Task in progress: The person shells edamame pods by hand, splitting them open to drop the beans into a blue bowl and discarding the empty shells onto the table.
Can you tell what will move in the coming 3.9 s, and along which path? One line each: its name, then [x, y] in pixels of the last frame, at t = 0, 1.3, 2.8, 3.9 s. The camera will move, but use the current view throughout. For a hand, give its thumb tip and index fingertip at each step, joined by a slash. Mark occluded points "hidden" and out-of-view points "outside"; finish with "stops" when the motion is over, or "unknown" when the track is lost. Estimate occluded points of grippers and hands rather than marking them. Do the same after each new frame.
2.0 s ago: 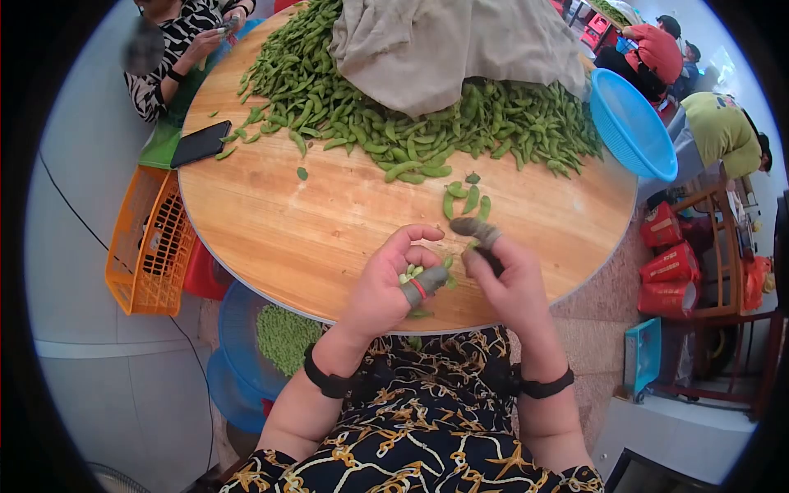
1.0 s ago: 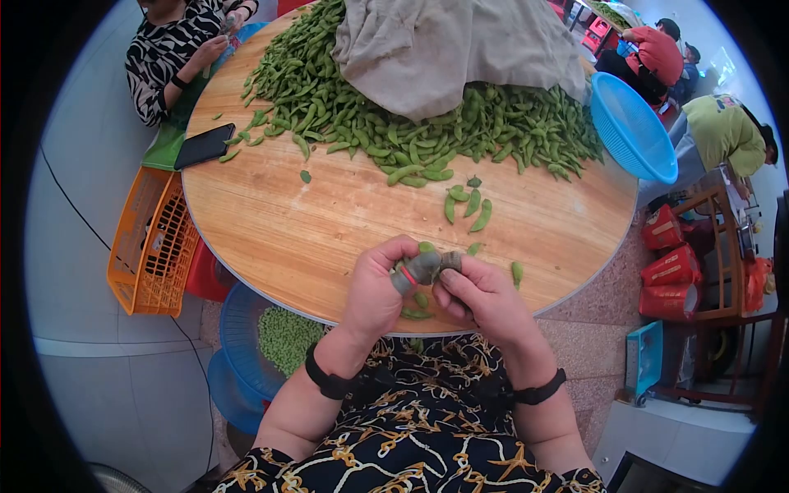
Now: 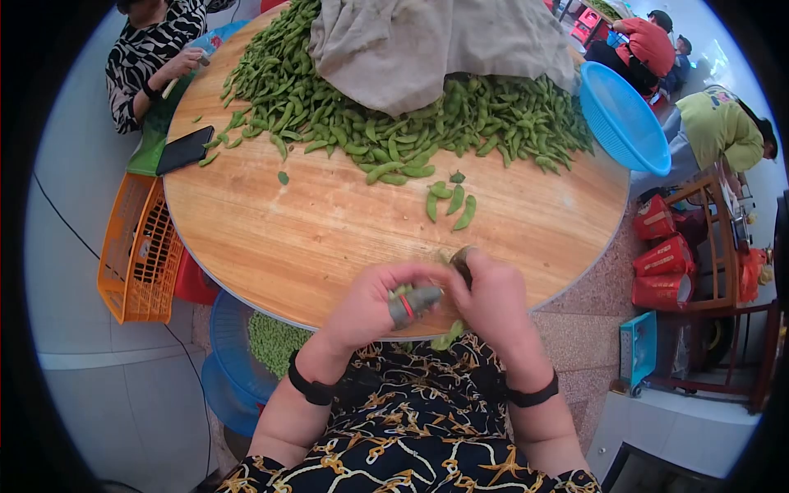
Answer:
small black-handled knife: hidden [460, 237] hidden [467, 272]
green edamame pod: [466, 213] [435, 233] [400, 253] [431, 286]
left hand: [436, 299]/[448, 280] [412, 249]/[417, 231] [424, 267]/[412, 253] [417, 286]/[435, 245]
right hand: [456, 268]/[472, 267] [455, 238]/[460, 231] [432, 274]/[431, 281] [449, 282]/[440, 275]

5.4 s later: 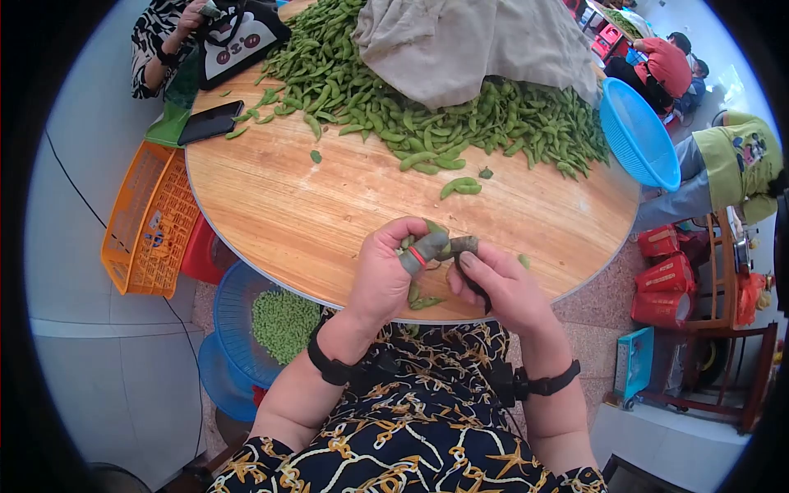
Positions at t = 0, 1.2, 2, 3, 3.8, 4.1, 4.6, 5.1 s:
small black-handled knife: [473, 282] [494, 236] [471, 290] [496, 210] [460, 267] [461, 267] [468, 251] [474, 236]
green edamame pod: [469, 190] [463, 229] [442, 270] [452, 262] hidden hidden hidden hidden
green edamame pod: [456, 185] [456, 185] [456, 185] [457, 199] [420, 208] [422, 212] [431, 209] [442, 237]
left hand: [435, 240]/[431, 229] [450, 242]/[452, 216] [437, 247]/[439, 245] [444, 262]/[456, 239] [435, 225]/[433, 220] [439, 232]/[438, 227] [441, 231]/[440, 197] [439, 239]/[451, 209]
right hand: [461, 257]/[457, 277] [476, 237]/[484, 233] [461, 262]/[453, 275] [477, 211]/[476, 215] [450, 240]/[444, 261] [450, 243]/[442, 257] [456, 228]/[454, 245] [456, 235]/[463, 232]

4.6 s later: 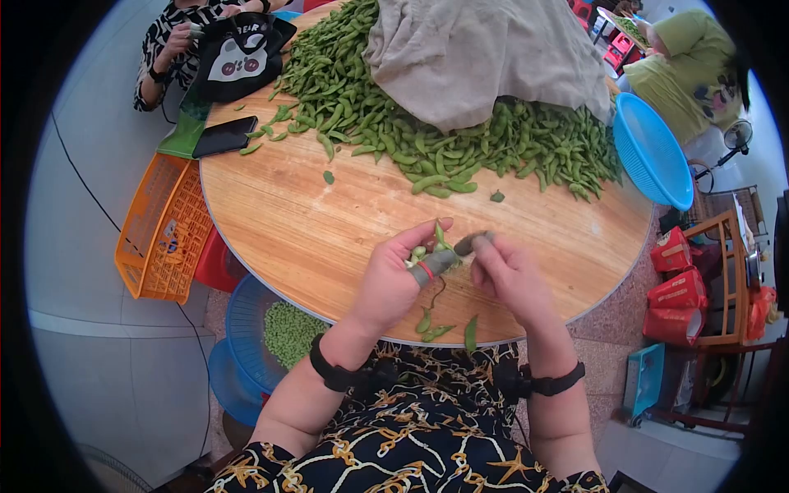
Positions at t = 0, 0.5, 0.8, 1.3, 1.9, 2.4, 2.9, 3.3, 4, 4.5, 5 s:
small black-handled knife: [476, 279] [482, 264] [478, 261] [502, 251] [508, 255] [475, 299] [479, 287] hidden hidden [492, 313] [489, 305]
green edamame pod: [440, 237] [450, 265] [445, 245] [466, 237] [475, 239] [446, 270] [437, 301] [442, 290] [451, 287] [457, 325] [439, 423]
handful of green edamame pods: hidden hidden hidden hidden hidden hidden [536, 147] [547, 144] [492, 215] stops
left hand: [449, 259]/[450, 224] [447, 266]/[461, 236] [438, 258]/[446, 240] [449, 268]/[461, 256] [441, 262]/[454, 256] [453, 277]/[453, 272] [440, 278]/[442, 269] [440, 269]/[442, 260] [439, 265]/[438, 255] [450, 310]/[457, 297] [397, 309]/[399, 297]
right hand: [464, 255]/[463, 272] [464, 262]/[472, 259] [455, 256]/[461, 253] [482, 239]/[489, 237] [484, 243]/[489, 241] [456, 292]/[468, 287] [450, 289]/[454, 281] [558, 136]/[563, 136] [483, 249]/[490, 233] [465, 314]/[466, 322] [470, 419]/[457, 398]

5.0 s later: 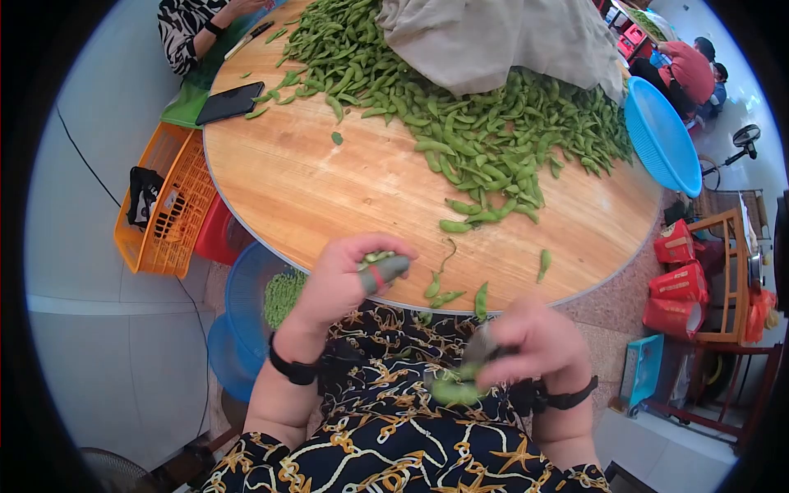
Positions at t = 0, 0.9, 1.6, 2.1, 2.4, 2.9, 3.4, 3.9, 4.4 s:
small black-handled knife: [504, 266] [499, 252] [481, 279] [501, 280] [514, 281] [486, 282] [505, 267] [522, 254] [529, 256]
green edamame pod: [455, 226] [469, 239] [455, 243] hidden hidden hidden hidden hidden hidden
green edamame pod: [485, 217] [485, 217] [485, 217] [477, 218] [483, 246] [460, 232] [464, 239] hidden hidden
green edamame pod: hidden hidden hidden hidden [506, 211] [506, 211] [506, 211] [506, 211] [502, 247]
left hand: [407, 268]/[409, 257] [467, 278]/[482, 246] [451, 231]/[445, 228] [468, 290]/[473, 270] [480, 253]/[490, 232] [459, 241]/[454, 228] [458, 257]/[460, 237] [422, 257]/[453, 231] [488, 261]/[492, 226]
right hand: [483, 388]/[469, 365] [478, 249]/[475, 255] [477, 249]/[465, 273] [491, 227]/[497, 213] [499, 240]/[486, 250] [477, 255]/[467, 273] [481, 242]/[476, 261] [486, 273]/[488, 258] [510, 252]/[508, 249]

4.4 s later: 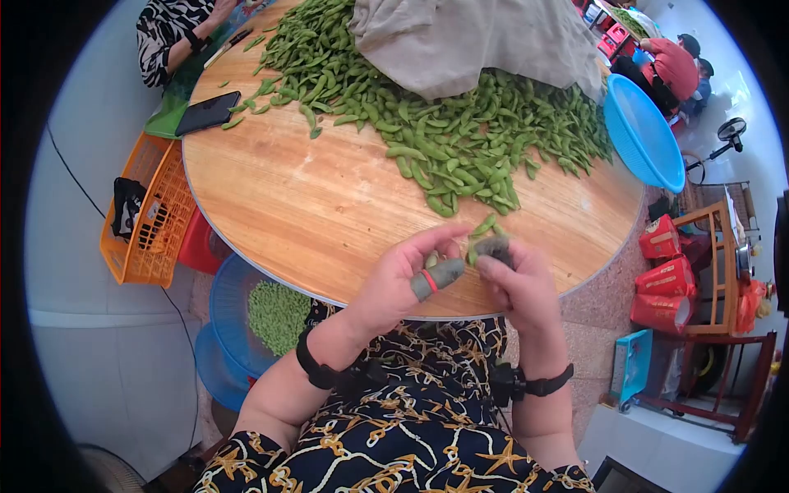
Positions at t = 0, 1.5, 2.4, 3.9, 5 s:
green edamame pod: [473, 253] [443, 270] hidden hidden hidden
green edamame pod: hidden [516, 232] [516, 232] [457, 242] [453, 238]
left hand: [458, 267]/[463, 231] [439, 259]/[438, 251] [433, 266]/[452, 258] [461, 259]/[467, 245] [467, 257]/[458, 244]
right hand: [482, 258]/[480, 254] [454, 270]/[449, 293] [448, 266]/[461, 259] [474, 254]/[461, 262] [468, 256]/[462, 268]

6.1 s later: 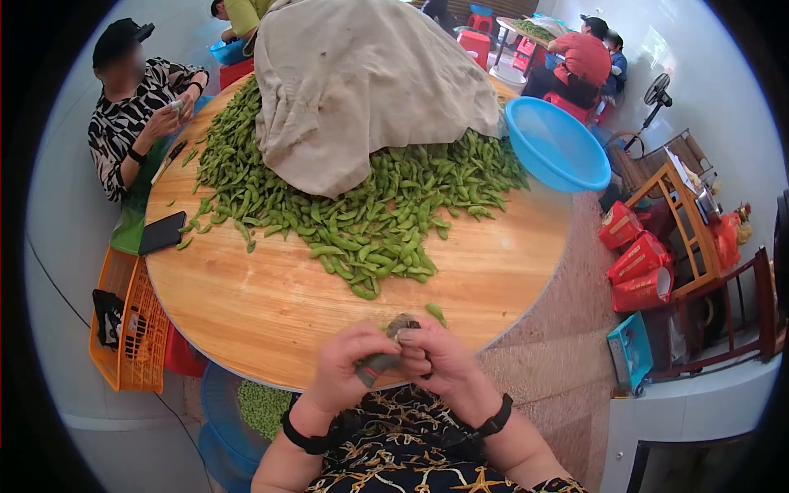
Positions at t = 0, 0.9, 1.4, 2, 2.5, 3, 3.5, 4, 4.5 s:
small black-handled knife: hidden hidden [427, 322] [394, 360] [392, 364] [403, 343] [427, 322] [421, 320] [416, 319]
green edamame pod: hidden hidden [396, 316] [350, 317] [357, 327] [365, 331] hidden hidden hidden
green edamame pod: hidden hidden hidden [395, 316] [395, 316] [395, 316] [395, 316] [395, 316] [385, 329]
left hand: [391, 356]/[396, 337] [386, 350]/[404, 338] [381, 336]/[391, 310] [364, 322]/[367, 326] [372, 331]/[359, 333] [384, 336]/[376, 328] [387, 346]/[387, 313] [382, 369]/[390, 360] [353, 332]/[353, 318]
right hand: [401, 333]/[405, 336] [433, 278]/[438, 266] [417, 314]/[418, 307] [386, 335]/[375, 352] [380, 343]/[376, 359] [384, 341]/[381, 348] [404, 324]/[402, 317] [399, 342]/[398, 353] [406, 319]/[407, 309]

